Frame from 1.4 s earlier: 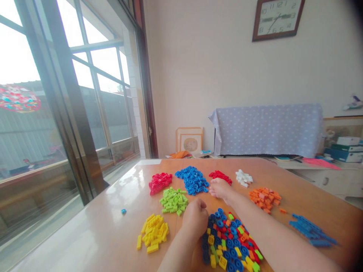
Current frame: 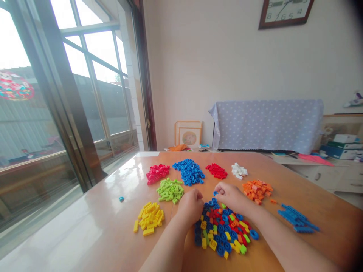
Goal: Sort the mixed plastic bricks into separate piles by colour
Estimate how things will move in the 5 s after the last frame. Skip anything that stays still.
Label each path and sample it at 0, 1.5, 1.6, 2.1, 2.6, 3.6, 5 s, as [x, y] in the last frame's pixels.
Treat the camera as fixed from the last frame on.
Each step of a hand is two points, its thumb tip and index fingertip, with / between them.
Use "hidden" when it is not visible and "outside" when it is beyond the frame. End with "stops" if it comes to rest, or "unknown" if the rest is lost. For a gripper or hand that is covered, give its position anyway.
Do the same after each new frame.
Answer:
small orange brick: hidden hidden hidden hidden [217, 202] [248, 179] hidden
right hand: [217, 197]/[216, 194] [217, 188]/[214, 185] [223, 195]/[219, 192] [228, 213]/[222, 208] [218, 204]/[219, 205] [249, 178]/[249, 181] [226, 214]/[222, 211]

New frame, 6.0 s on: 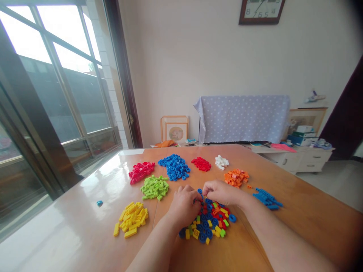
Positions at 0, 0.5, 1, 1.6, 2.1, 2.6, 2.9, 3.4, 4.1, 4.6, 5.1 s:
small blue brick: hidden hidden hidden hidden hidden hidden hidden [189, 197] [180, 174] hidden hidden
left hand: [198, 204]/[203, 202] [203, 207]/[207, 208] [199, 201]/[201, 204] [183, 194]/[188, 192] [181, 198]/[186, 196] [182, 198]/[187, 197] [181, 197]/[186, 196] [178, 190]/[181, 188] [180, 188]/[181, 184] [183, 191]/[184, 186] [187, 204]/[192, 199]
right hand: [210, 196]/[205, 197] [210, 198]/[207, 197] [210, 196]/[208, 197] [211, 203]/[205, 202] [199, 211]/[192, 212] [192, 209]/[193, 211] [190, 213]/[193, 212] [192, 198]/[193, 198] [179, 171]/[181, 171] [195, 177]/[195, 178] [209, 199]/[206, 199]

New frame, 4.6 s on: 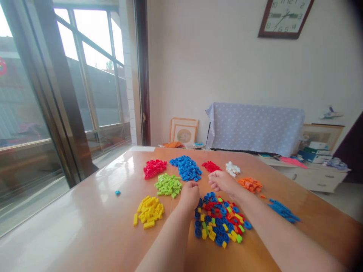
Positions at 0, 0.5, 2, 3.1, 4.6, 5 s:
left hand: [199, 191]/[200, 186] [203, 204]/[208, 200] [207, 194]/[210, 195] [210, 189]/[210, 193] [197, 179]/[198, 182] [196, 179]/[196, 182]
right hand: [211, 179]/[211, 180] [225, 202]/[222, 201] [216, 197]/[215, 198] [214, 191]/[213, 192] [223, 168]/[226, 167] [222, 169]/[223, 168]

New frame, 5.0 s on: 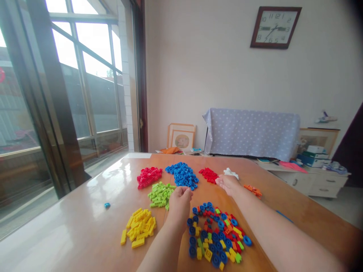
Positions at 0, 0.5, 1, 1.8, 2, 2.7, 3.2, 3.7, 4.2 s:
small orange brick: hidden hidden hidden [199, 205] [199, 206] [199, 193] [200, 197] [213, 205] [245, 188]
left hand: [191, 189]/[191, 192] [191, 190]/[192, 192] [190, 191]/[191, 192] [200, 209]/[202, 206] [200, 205]/[201, 205] [198, 194]/[198, 189] [202, 197]/[199, 194] [217, 203]/[210, 196] [206, 193]/[200, 190]
right hand: [219, 176]/[221, 175] [226, 175]/[228, 175] unknown

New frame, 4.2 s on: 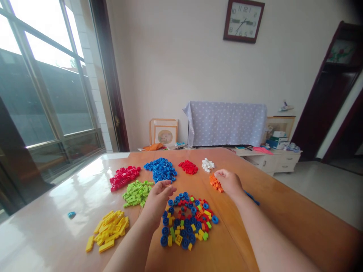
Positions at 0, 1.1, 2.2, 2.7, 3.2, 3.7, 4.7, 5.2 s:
small round blue brick: hidden hidden hidden [195, 217] [178, 204] [164, 193] [171, 199] [176, 202]
left hand: [175, 186]/[172, 183] [170, 187]/[167, 187] [172, 190]/[170, 189] [175, 194]/[176, 192] [184, 196]/[183, 200] [162, 196]/[166, 191] [164, 197]/[168, 188] [179, 206]/[183, 205]
right hand: [215, 175]/[215, 177] [212, 182]/[210, 182] [198, 207]/[197, 207] [199, 220]/[197, 218] [187, 201]/[185, 198] [191, 192]/[189, 192] [195, 190]/[192, 193] [204, 198]/[201, 198]

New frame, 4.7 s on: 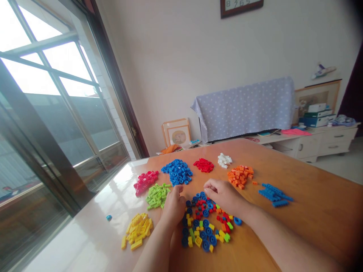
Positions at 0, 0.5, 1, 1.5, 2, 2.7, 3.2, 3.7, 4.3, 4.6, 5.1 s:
small round blue brick: hidden hidden hidden hidden [196, 195] [184, 192] [195, 191] [195, 191] hidden hidden hidden
left hand: [180, 199]/[183, 189] [194, 208]/[199, 206] [203, 216]/[207, 214] [206, 218]/[207, 214] [196, 196]/[196, 196] [183, 190]/[184, 192] [185, 190]/[186, 195] unknown
right hand: [208, 190]/[206, 193] [221, 197]/[218, 197] [219, 202]/[216, 201] [215, 201]/[214, 201] [211, 196]/[212, 199] [213, 190]/[214, 195] [214, 186]/[214, 191] [217, 184]/[217, 190] [217, 183]/[216, 189] [216, 183]/[216, 188] [218, 186]/[216, 191]

